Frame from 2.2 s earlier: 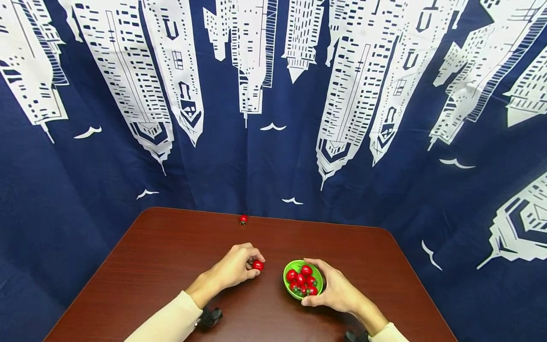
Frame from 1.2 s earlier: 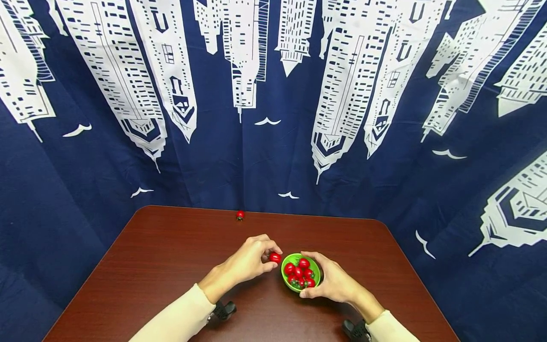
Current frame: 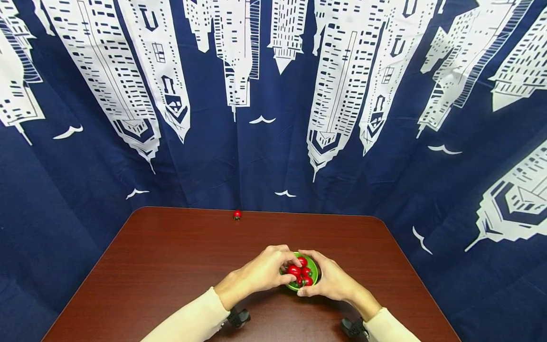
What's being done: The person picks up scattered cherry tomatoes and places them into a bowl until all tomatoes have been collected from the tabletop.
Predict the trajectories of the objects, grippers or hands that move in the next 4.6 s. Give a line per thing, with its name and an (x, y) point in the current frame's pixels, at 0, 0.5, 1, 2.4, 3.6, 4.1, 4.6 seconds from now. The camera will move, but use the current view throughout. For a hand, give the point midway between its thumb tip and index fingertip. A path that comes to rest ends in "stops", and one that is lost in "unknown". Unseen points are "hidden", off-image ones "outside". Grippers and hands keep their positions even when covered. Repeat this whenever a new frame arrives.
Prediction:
red cherry tomato: (238, 215) (238, 215) (238, 215) (238, 215) (238, 215) (238, 222) (238, 227)
left hand: (303, 273) (306, 272) (303, 267) (258, 228) (248, 219) (248, 227) (247, 229)

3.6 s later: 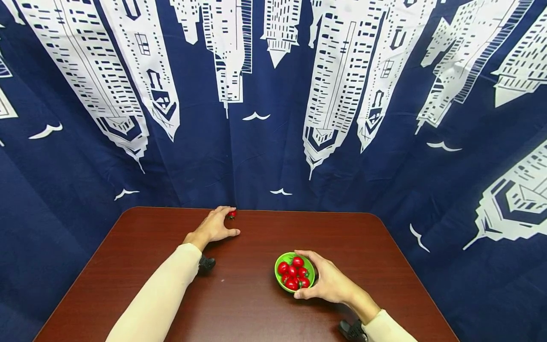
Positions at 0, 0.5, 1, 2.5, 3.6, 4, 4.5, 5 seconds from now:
red cherry tomato: (232, 215) (233, 223) (233, 228) (241, 236) (273, 255) (280, 260) (285, 263) (283, 267)
left hand: (243, 219) (243, 227) (242, 230) (250, 237) (283, 258) (290, 262) (294, 264) (295, 265)

